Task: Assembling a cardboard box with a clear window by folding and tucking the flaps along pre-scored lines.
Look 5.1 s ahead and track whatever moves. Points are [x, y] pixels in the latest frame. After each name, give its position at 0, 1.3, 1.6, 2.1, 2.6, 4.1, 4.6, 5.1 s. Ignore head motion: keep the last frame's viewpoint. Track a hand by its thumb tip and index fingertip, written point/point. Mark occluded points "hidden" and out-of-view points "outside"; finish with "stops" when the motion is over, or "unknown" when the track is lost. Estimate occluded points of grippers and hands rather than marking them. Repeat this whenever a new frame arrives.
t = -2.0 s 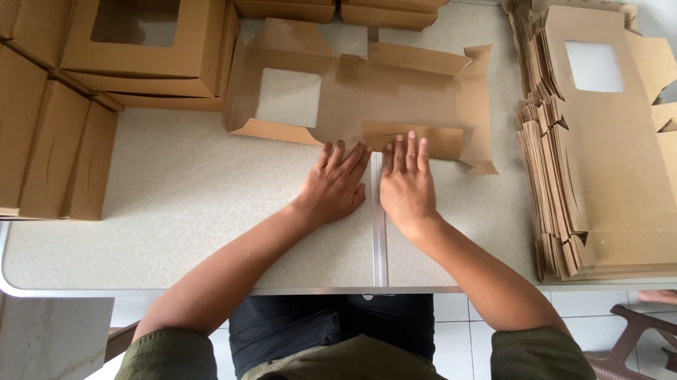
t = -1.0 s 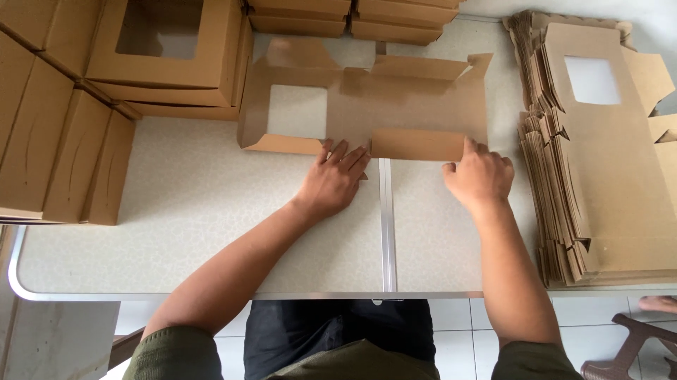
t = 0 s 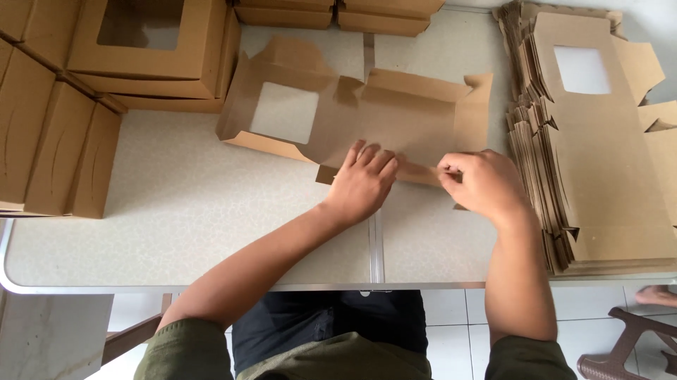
left hand: [392, 178]/[395, 163] [378, 177]/[378, 176] [381, 178]/[379, 176] [381, 175]/[378, 172] [386, 194]/[377, 183] [393, 184]/[381, 171] [392, 182]/[385, 172] [392, 174]/[386, 170]
right hand: [449, 176]/[447, 177] [482, 129]/[483, 124] [468, 130]/[468, 124] [434, 262]/[444, 227] [428, 209]/[438, 209] [415, 196]/[427, 200] [418, 187]/[423, 189] [426, 191]/[428, 190]

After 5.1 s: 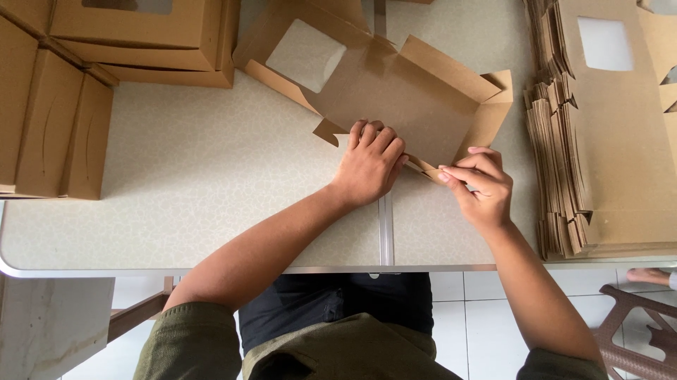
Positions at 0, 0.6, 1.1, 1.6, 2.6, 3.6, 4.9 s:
left hand: [405, 154]/[398, 151] [412, 164]/[408, 159] [422, 177]/[414, 179] [418, 175]/[414, 179] [414, 166]/[417, 177] [417, 165]/[416, 175] [430, 184]/[433, 181]
right hand: [440, 173]/[443, 172] [427, 164]/[425, 162] [452, 160]/[455, 154] [500, 84]/[494, 83] [468, 97]/[473, 90] [467, 97]/[469, 81] [475, 91]/[465, 82]

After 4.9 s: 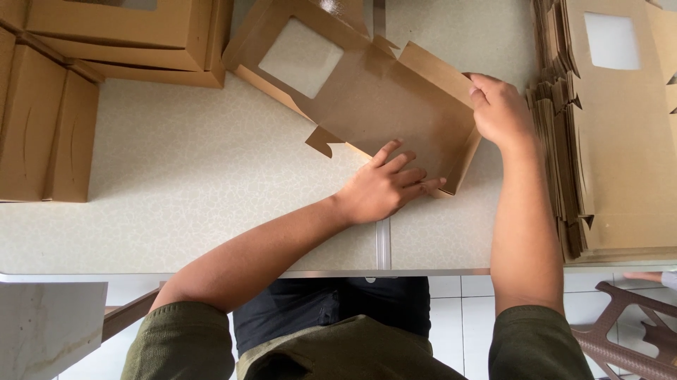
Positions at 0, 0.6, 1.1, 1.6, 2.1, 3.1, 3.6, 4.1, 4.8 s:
brown cardboard box with clear window: [366, 97] [367, 98] [367, 96] [370, 92] [369, 91] [410, 103] [407, 101] [412, 100] [387, 103]
left hand: [427, 189]/[430, 185] [410, 185]/[434, 185] [420, 183]/[434, 173] [324, 149]/[327, 124] [338, 123]/[342, 113] [392, 152]/[400, 148] [384, 149]/[394, 138] [375, 147]/[378, 148] [340, 122]/[351, 122]
right hand: [475, 91]/[464, 81] [405, 159]/[425, 89] [431, 190]/[442, 90] [438, 176]/[445, 93] [433, 179]/[437, 100] [438, 179]/[439, 119] [432, 175]/[438, 114] [498, 95]/[492, 78] [433, 121]/[437, 75]

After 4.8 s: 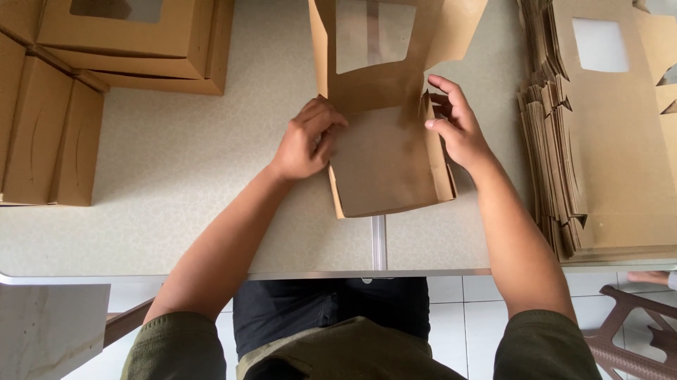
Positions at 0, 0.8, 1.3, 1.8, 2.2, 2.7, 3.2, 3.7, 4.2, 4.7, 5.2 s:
brown cardboard box with clear window: [381, 108] [381, 114] [380, 114] [380, 116] [382, 115] [383, 115] [382, 115] [375, 109] [363, 107] [346, 110] [340, 112]
left hand: [335, 127]/[346, 127] [320, 130]/[342, 137] [321, 130]/[339, 140] [323, 131]/[340, 140] [323, 131]/[340, 140] [328, 129]/[340, 141] [318, 129]/[332, 141] [314, 119]/[332, 119] [305, 114]/[307, 111] [285, 98]/[281, 85] [281, 92]/[288, 79]
right hand: [427, 125]/[429, 81] [418, 127]/[430, 118] [414, 130]/[426, 112] [417, 127]/[431, 112] [430, 107]/[439, 100] [449, 95]/[450, 94] [453, 100]/[452, 91] [442, 101]/[440, 78] [432, 113]/[415, 82] [414, 115]/[408, 109] [405, 116]/[401, 113]

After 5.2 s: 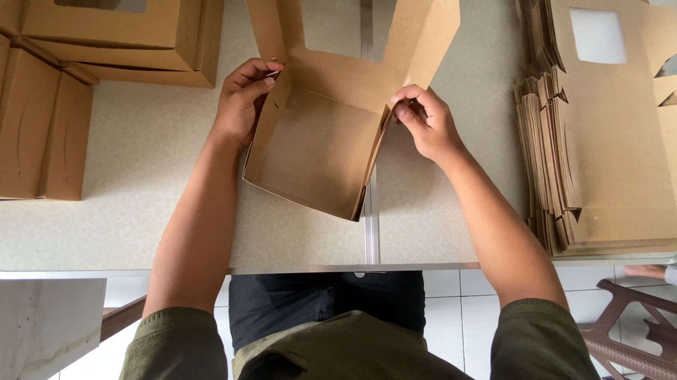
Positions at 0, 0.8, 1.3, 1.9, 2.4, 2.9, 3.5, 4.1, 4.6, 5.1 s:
left hand: [272, 82]/[278, 69] [272, 86]/[286, 73] [279, 83]/[293, 74] [271, 80]/[285, 67] [271, 81]/[285, 68] [271, 83]/[285, 67] [269, 84]/[285, 67] [272, 86]/[288, 70] [279, 84]/[295, 73] [282, 84]/[298, 75]
right hand: [397, 107]/[394, 104] [392, 122]/[380, 122] [389, 129]/[374, 123] [386, 135]/[368, 127] [387, 135]/[370, 132] [387, 128]/[367, 126] [387, 124]/[365, 118] [386, 120]/[381, 127] [378, 120]/[379, 119] [387, 109]/[383, 115]

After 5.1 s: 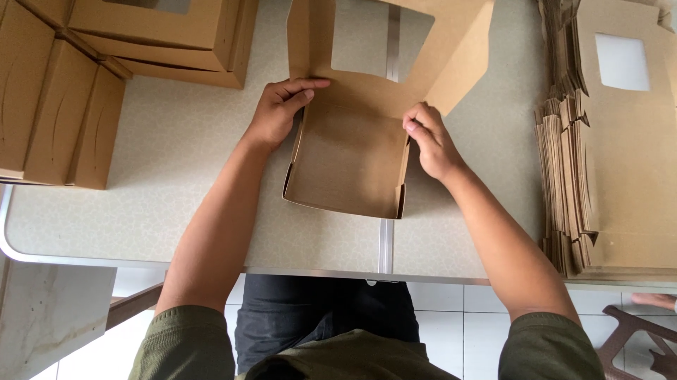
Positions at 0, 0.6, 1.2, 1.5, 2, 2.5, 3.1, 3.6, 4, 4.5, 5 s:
brown cardboard box with clear window: [360, 114] [363, 109] [363, 106] [363, 102] [378, 121] [377, 123] [378, 127] [372, 134] [374, 139] [377, 138] [383, 129]
left hand: [310, 92]/[326, 84] [311, 91]/[318, 83] [311, 94]/[306, 55] [296, 80]/[320, 62] [327, 110]/[329, 63] [325, 114]/[322, 72] [335, 123]/[318, 63] [318, 110]/[318, 58] [323, 116]/[322, 61] [314, 118]/[330, 64] [321, 107]/[331, 58]
right hand: [409, 122]/[405, 127] [420, 122]/[420, 122] [423, 119]/[477, 76] [442, 114]/[465, 75] [466, 104]/[441, 95] [489, 95]/[465, 104] [444, 122]/[451, 72] [461, 127]/[462, 109] [454, 127]/[471, 114] [462, 139]/[474, 115] [455, 122]/[476, 80]

